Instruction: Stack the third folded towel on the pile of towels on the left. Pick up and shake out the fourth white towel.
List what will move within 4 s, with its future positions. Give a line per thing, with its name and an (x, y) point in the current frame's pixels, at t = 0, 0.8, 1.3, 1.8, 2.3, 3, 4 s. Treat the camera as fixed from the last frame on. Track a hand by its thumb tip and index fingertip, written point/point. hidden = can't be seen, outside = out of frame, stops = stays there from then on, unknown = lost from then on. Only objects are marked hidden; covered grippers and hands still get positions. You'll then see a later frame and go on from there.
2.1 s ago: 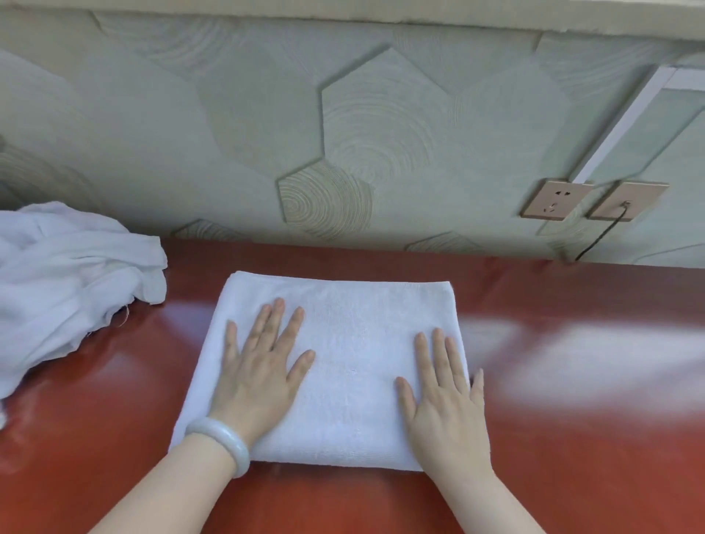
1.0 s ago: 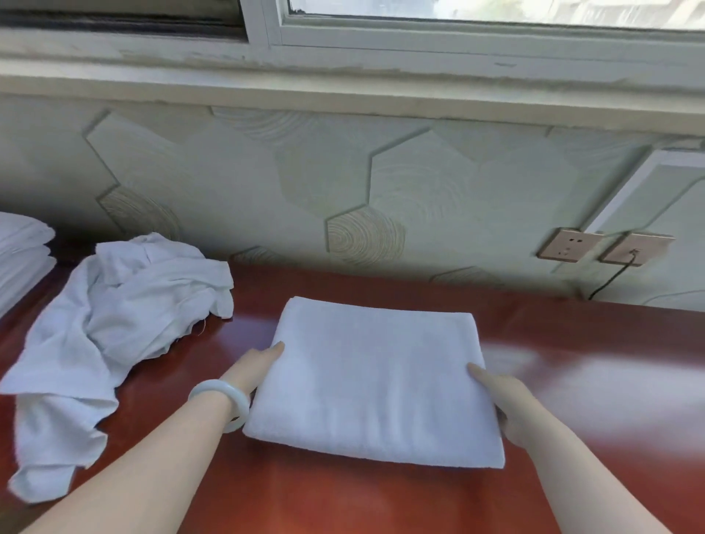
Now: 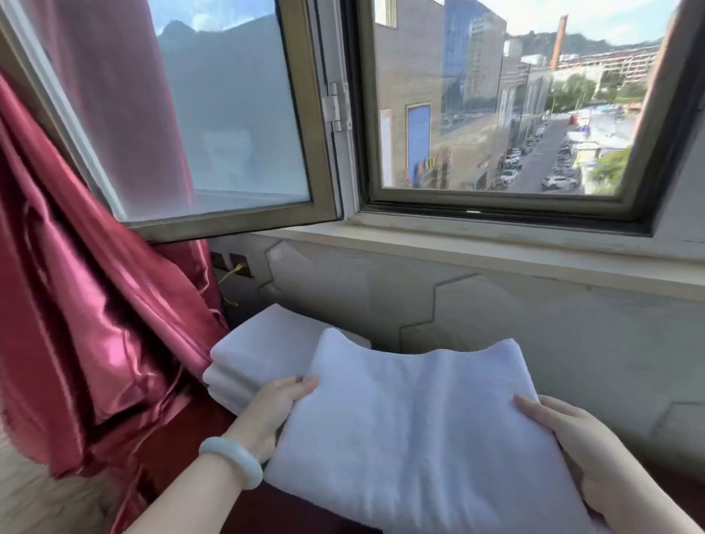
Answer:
thick white folded towel: (419, 435) (295, 355) (295, 351) (287, 340) stops
thin white hand towel: (448, 444) (448, 444) (448, 444) (448, 444) (455, 469) (618, 486) outside
left hand: (318, 383)/(327, 394) (230, 312)/(226, 322) (260, 321)/(258, 307) (379, 392)/(384, 382) (441, 445)/(439, 437) (522, 436)/(515, 430) (616, 529)/outside
right hand: (511, 401)/(502, 410) (331, 351)/(330, 364) (335, 357)/(339, 364) (450, 445)/(456, 442) (528, 474)/(526, 469) outside outside

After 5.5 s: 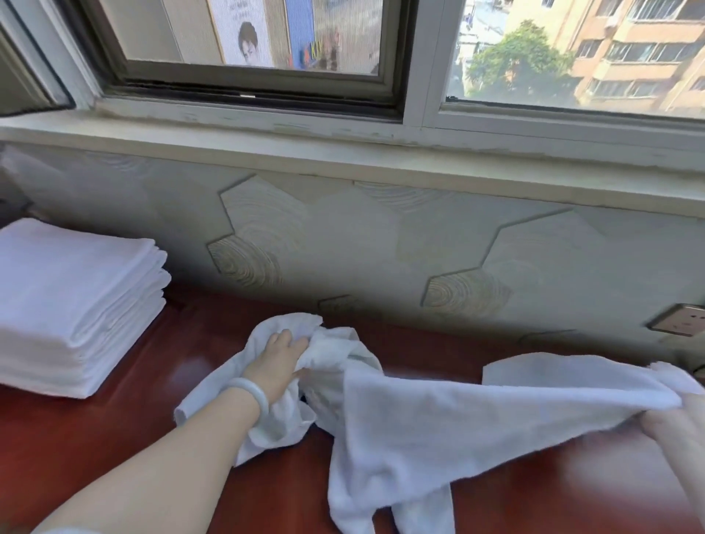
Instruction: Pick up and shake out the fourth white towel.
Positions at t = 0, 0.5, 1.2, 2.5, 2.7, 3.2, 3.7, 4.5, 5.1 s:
thin white hand towel: (474, 424) (487, 455) (596, 421) (551, 455) (527, 445) (556, 452) (639, 488) (692, 515) (698, 510)
crumpled white towel with loose thread: (259, 391) (234, 376) stops
left hand: (301, 361)/(308, 337) (453, 436)/(451, 414) (465, 367)/(480, 382) (373, 445)/(366, 432) (359, 420)/(358, 415) (385, 383)/(383, 374) (564, 411)/(571, 414) (608, 409)/(598, 407) (570, 410)/(598, 411)
right hand: outside/(697, 393) (590, 376)/(575, 374) outside outside outside/(704, 530) (645, 501)/(663, 505) (591, 430)/(597, 435) (595, 408)/(621, 402) (619, 405)/(625, 397)

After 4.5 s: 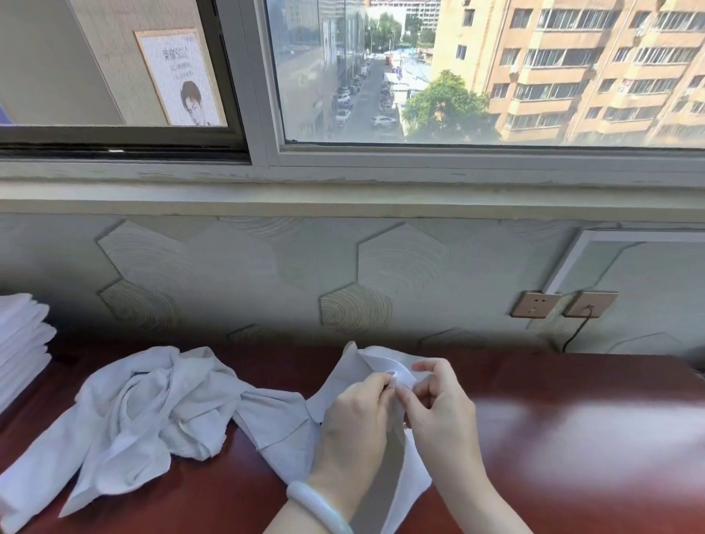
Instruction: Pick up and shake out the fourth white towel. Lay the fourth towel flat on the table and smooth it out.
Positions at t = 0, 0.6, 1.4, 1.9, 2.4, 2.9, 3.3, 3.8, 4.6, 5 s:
thin white hand towel: (397, 446) (398, 440) (421, 343) (434, 328) (447, 299) (426, 430) (415, 437) stops
left hand: (392, 381)/(397, 382) (377, 389)/(394, 385) (306, 253)/(313, 252) (310, 243)/(315, 244) (333, 244)/(335, 242) (324, 528)/(329, 518) (315, 462)/(316, 428) (272, 445)/(250, 413) (374, 453)/(362, 417) (374, 417)/(361, 395)
right hand: (396, 384)/(406, 373) (404, 377)/(407, 369) (576, 274)/(569, 282) (590, 269)/(601, 268) (603, 255)/(605, 270) (535, 511)/(539, 518) (509, 486)/(499, 487) (433, 507)/(423, 460) (406, 449)/(409, 425) (463, 407)/(478, 406)

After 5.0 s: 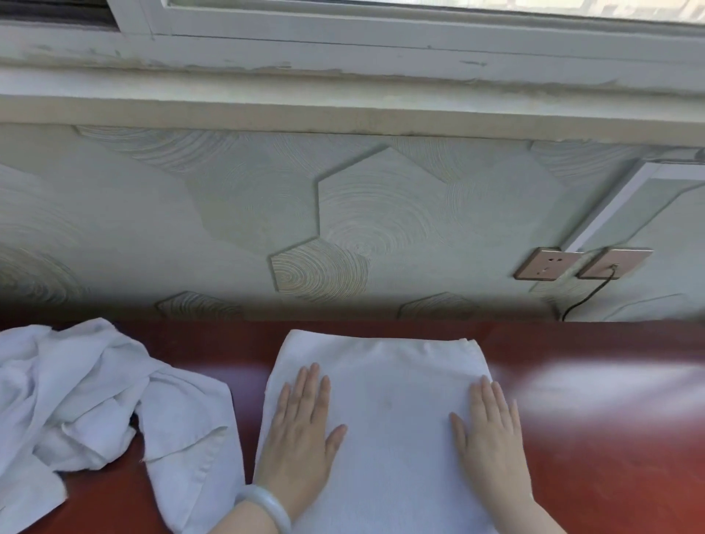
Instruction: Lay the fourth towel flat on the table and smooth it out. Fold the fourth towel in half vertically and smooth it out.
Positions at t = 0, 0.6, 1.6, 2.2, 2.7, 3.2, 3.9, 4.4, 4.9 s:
thin white hand towel: (388, 440) (391, 421) (385, 428) (385, 437) (385, 437) (385, 437) (385, 437) (387, 428) (397, 466)
left hand: (341, 419)/(326, 384) (306, 328)/(303, 327) (302, 330)/(292, 336) (302, 349)/(302, 317) (362, 385)/(352, 348) (364, 474)/(357, 425) outside outside (294, 445)/(276, 453)
right hand: (457, 401)/(473, 392) (468, 355)/(479, 350) (466, 345)/(463, 349) (465, 337)/(481, 327) (411, 370)/(422, 341) (373, 472)/(382, 425) outside outside (494, 471)/(488, 462)

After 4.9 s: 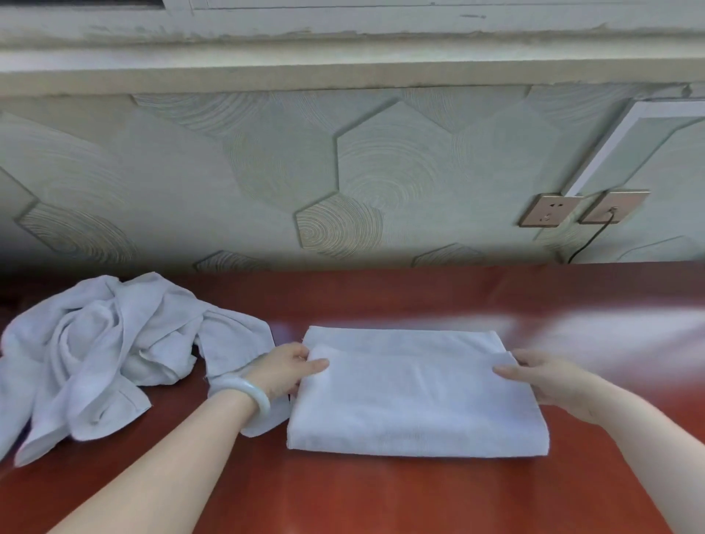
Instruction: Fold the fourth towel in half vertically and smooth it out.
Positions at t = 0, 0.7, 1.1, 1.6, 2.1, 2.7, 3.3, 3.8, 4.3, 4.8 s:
thin white hand towel: (413, 394) (412, 389) (405, 382) (405, 376) (405, 376) (414, 375) (396, 375) stops
left hand: (327, 362)/(313, 368) (315, 328)/(307, 342) (308, 318)/(304, 328) (370, 350)/(367, 332) (347, 355)/(328, 332) (301, 405)/(292, 407) (283, 405)/(278, 407) (329, 380)/(324, 348) (465, 359)/(497, 341) (491, 384)/(500, 346)
right hand: (495, 374)/(490, 370) (499, 329)/(507, 352) (491, 325)/(496, 339) (416, 337)/(424, 309) (459, 353)/(484, 335) (301, 353)/(304, 328) (304, 358)/(302, 331) (369, 358)/(367, 328) (536, 401)/(529, 402) (523, 419)/(520, 422)

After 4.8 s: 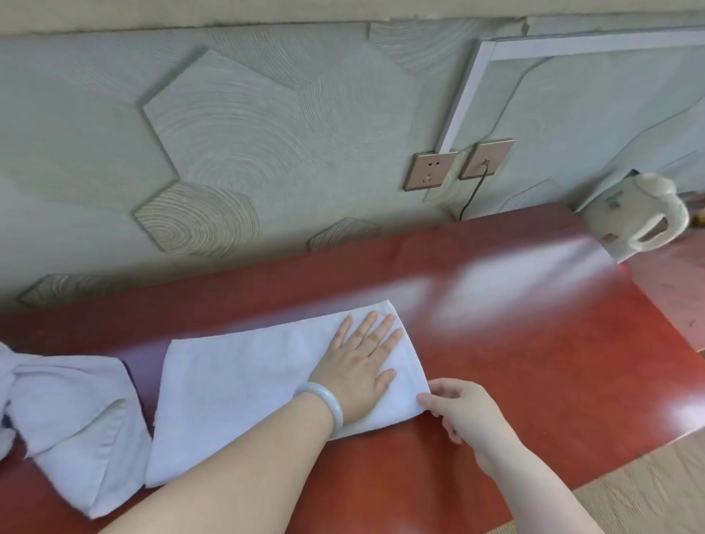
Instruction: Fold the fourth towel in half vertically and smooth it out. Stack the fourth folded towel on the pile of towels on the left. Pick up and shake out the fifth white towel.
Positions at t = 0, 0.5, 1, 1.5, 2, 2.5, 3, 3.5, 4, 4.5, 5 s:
thin white hand towel: (286, 385) (289, 388) (301, 389) (301, 389) (289, 388) outside outside outside outside stops
crumpled white towel: (61, 418) (61, 418) (61, 418) (61, 418) (61, 418) (61, 418) hidden hidden hidden (65, 397) outside
left hand: (390, 368)/(396, 324) (387, 363)/(395, 321) (230, 385)/(220, 353) (211, 384)/(176, 346) (167, 404)/(159, 402) outside unknown
right hand: (422, 397)/(418, 403) (427, 372)/(431, 376) (325, 361)/(328, 324) (361, 353)/(370, 312) (359, 346)/(358, 347) outside outside outside outside outside outside

